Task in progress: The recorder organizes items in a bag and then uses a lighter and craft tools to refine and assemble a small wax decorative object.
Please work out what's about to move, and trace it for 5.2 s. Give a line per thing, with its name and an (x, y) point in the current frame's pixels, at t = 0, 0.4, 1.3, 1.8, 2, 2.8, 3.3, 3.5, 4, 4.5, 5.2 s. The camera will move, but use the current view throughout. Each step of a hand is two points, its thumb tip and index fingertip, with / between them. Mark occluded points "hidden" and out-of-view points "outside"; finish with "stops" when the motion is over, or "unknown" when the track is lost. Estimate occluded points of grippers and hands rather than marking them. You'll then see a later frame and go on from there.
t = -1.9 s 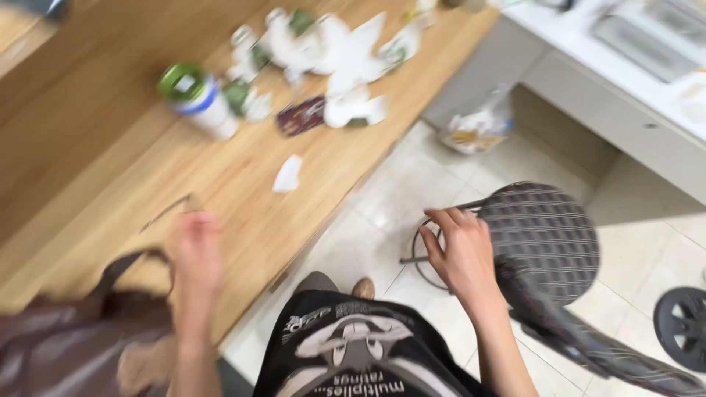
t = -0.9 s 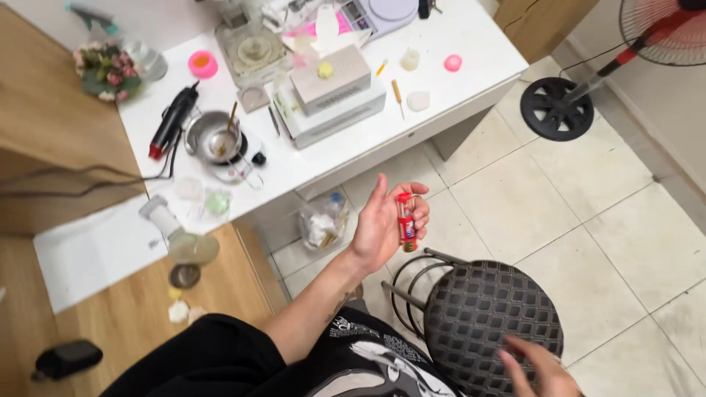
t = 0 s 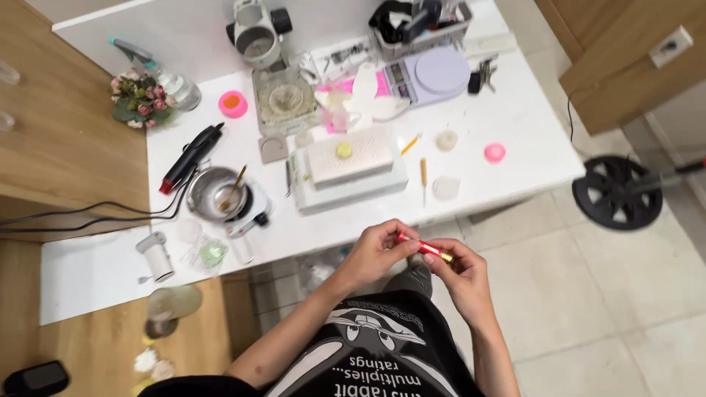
red lighter: (426, 248) (562, 145) (411, 72) (228, 182) (210, 200) (200, 206) (190, 212) (191, 215) stops
wooden-handled awl: (424, 179) (421, 154) (344, 124) (197, 245) (183, 258) (179, 257) (176, 262) (177, 264) stops
left hand: (416, 246)/(418, 241) (434, 176)/(436, 167) (354, 124)/(347, 120) (191, 252)/(176, 243) (175, 266)/(157, 260) (171, 264)/(152, 258) (169, 269)/(149, 265) (170, 270)/(150, 265) (173, 272)/(152, 267) (173, 272)/(153, 270) (176, 274)/(159, 274)
right hand: (427, 257)/(427, 245) (570, 137)/(562, 134) (412, 74)/(400, 85) (201, 166)/(241, 189) (186, 190)/(222, 205) (176, 196)/(211, 209) (168, 206)/(205, 215) (168, 209)/(205, 218) (170, 209)/(206, 220) stops

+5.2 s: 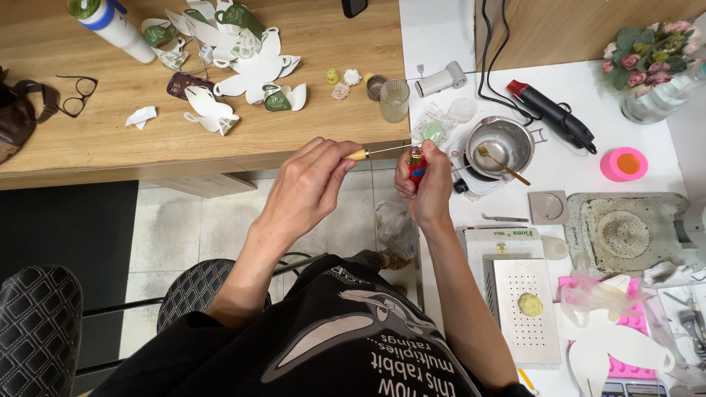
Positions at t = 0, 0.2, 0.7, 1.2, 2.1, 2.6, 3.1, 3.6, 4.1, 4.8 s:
red lighter: (417, 167) (416, 167) (416, 168) (411, 169) (457, 191) outside outside stops
wooden-handled awl: (365, 153) (365, 153) (365, 153) (364, 154) (380, 146) (497, 243) (527, 326) (553, 370) outside outside
yellow wax flower: (529, 304) (529, 304) (529, 304) (529, 304) (529, 304) (529, 304) (529, 304) (520, 309) (521, 295) (562, 299)
left hand: (349, 162)/(352, 148) (348, 163)/(352, 147) (349, 163)/(353, 148) (351, 164)/(351, 148) (373, 155)/(377, 143) (488, 248)/(496, 245) (522, 327)/(519, 308) (528, 346)/(553, 336) (537, 299)/(544, 301) (582, 288)/(599, 312)
right hand: (430, 141)/(410, 176) (430, 141)/(410, 177) (430, 142)/(408, 177) (427, 143)/(406, 177) (475, 175)/(437, 185) (556, 392)/(572, 396) (530, 349)/(551, 332) (553, 371)/(567, 369) outside (623, 395)/outside

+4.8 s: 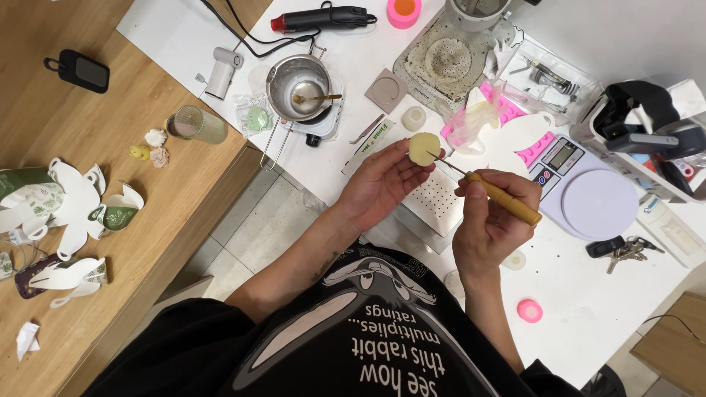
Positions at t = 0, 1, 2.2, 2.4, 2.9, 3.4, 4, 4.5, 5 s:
wooden-handled awl: (489, 189) (482, 187) (466, 167) (466, 167) (468, 169) (474, 170) (536, 199) stops
yellow wax flower: (424, 149) (427, 148) (434, 157) (435, 159) (438, 161) (429, 153) (437, 154) stops
left hand: (400, 140)/(429, 141) (404, 143)/(427, 141) (436, 176)/(421, 118) (438, 179)/(423, 120) (439, 182)/(424, 120) (431, 179)/(419, 120) (434, 172)/(443, 126) (434, 173)/(446, 125) (438, 177)/(448, 126)
right hand: (476, 183)/(493, 177) (467, 179)/(481, 174) (479, 172)/(468, 168) (479, 173)/(467, 168) (481, 170)/(467, 165) (493, 174)/(482, 173) (524, 185)/(543, 191) (512, 179)/(531, 188) (518, 178)/(538, 185)

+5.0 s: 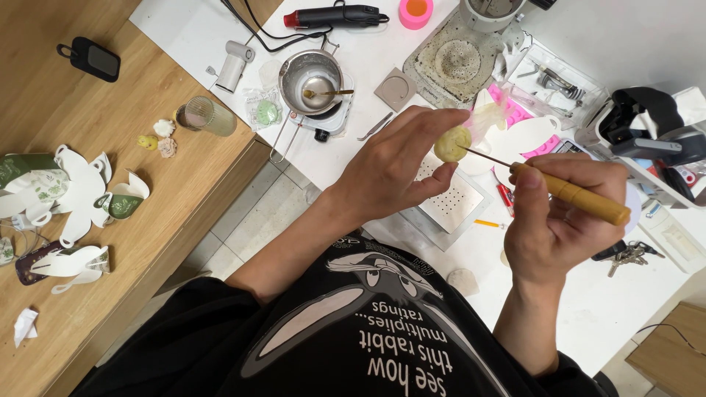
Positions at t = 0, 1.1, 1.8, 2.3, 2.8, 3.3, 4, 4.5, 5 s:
wooden-handled awl: (547, 184) (474, 168) (452, 179) (447, 180) (462, 180) (451, 181) (461, 179) (461, 175) (456, 175)
yellow wax flower: (452, 143) (431, 169) (427, 181) (428, 182) (428, 181) (430, 182) (435, 181) stops
left hand: (451, 165)/(465, 111) (432, 183)/(435, 149) (427, 193)/(428, 164) (428, 194)/(429, 167) (429, 193)/(430, 167) (429, 193)/(431, 168) (428, 198)/(433, 165) (429, 198)/(432, 163) (436, 191)/(440, 164)
right hand: (534, 166)/(553, 173) (458, 160)/(468, 165) (439, 175)/(449, 178) (435, 178)/(444, 180) (449, 175)/(458, 180) (438, 178)/(447, 180) (447, 177)/(457, 179) stops

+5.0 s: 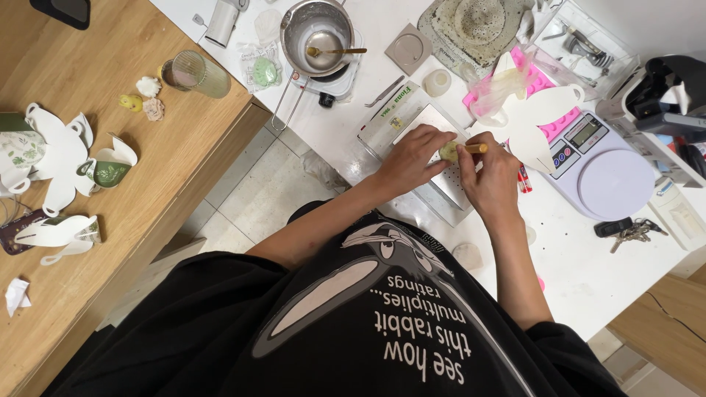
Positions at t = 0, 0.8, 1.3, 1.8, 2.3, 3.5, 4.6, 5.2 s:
wooden-handled awl: (473, 149) (479, 146) (474, 154) (476, 155) (531, 149) (629, 163) (354, 36) (545, 69)
yellow wax flower: (450, 151) (450, 149) (450, 153) (451, 153) (454, 145) (491, 104) (255, 45) (295, 48)
left hand: (448, 165)/(454, 136) (453, 165)/(453, 136) (452, 166)/(456, 143) (454, 165)/(455, 143) (458, 154)/(457, 134) (462, 87)/(505, 83) (235, 48)/(258, 35) (274, 47)/(299, 38)
right hand: (460, 147)/(471, 150) (462, 143)/(480, 152) (461, 152)/(472, 154) (464, 150)/(474, 154) (514, 138)/(521, 144) (600, 151)/(601, 150) (352, 42)/(352, 40) (534, 76)/(528, 82)

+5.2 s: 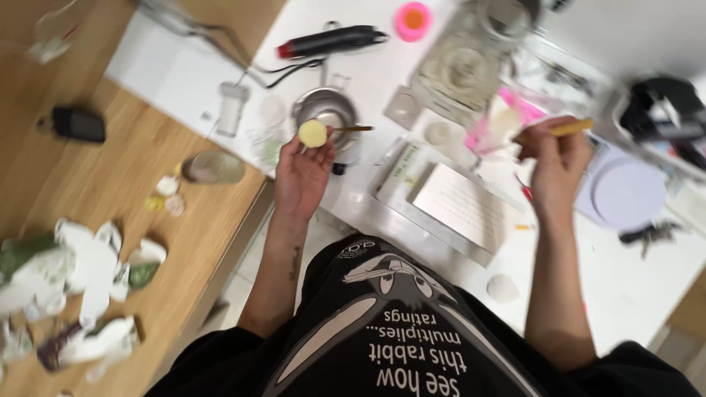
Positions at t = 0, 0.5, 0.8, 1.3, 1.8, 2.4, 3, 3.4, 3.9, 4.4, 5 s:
wooden-handled awl: (557, 131) (551, 259) (535, 248) (518, 243) stops
yellow wax flower: (312, 133) (451, 140) (452, 140) (403, 130) (393, 126) (405, 127) (419, 127) (422, 132) (426, 132) (439, 126) (444, 113)
left hand: (294, 137)/(314, 124) (433, 135)/(454, 130) (438, 136)/(455, 127) (393, 126)/(403, 118) (382, 120)/(392, 114) (395, 118)/(403, 116) (409, 118)/(416, 117) (412, 122)/(420, 120) (415, 122)/(423, 119) (429, 115)/(438, 116) (435, 102)/(443, 106)
right hand: (541, 125)/(535, 130) (534, 254)/(538, 270) (552, 231)/(560, 244) (576, 86)/(575, 83) (558, 88)/(560, 90) (570, 74)/(571, 68) (567, 89)/(559, 78) (556, 93)/(553, 91) (562, 87)/(563, 85) (645, 104)/(643, 100) (600, 55)/(596, 50)

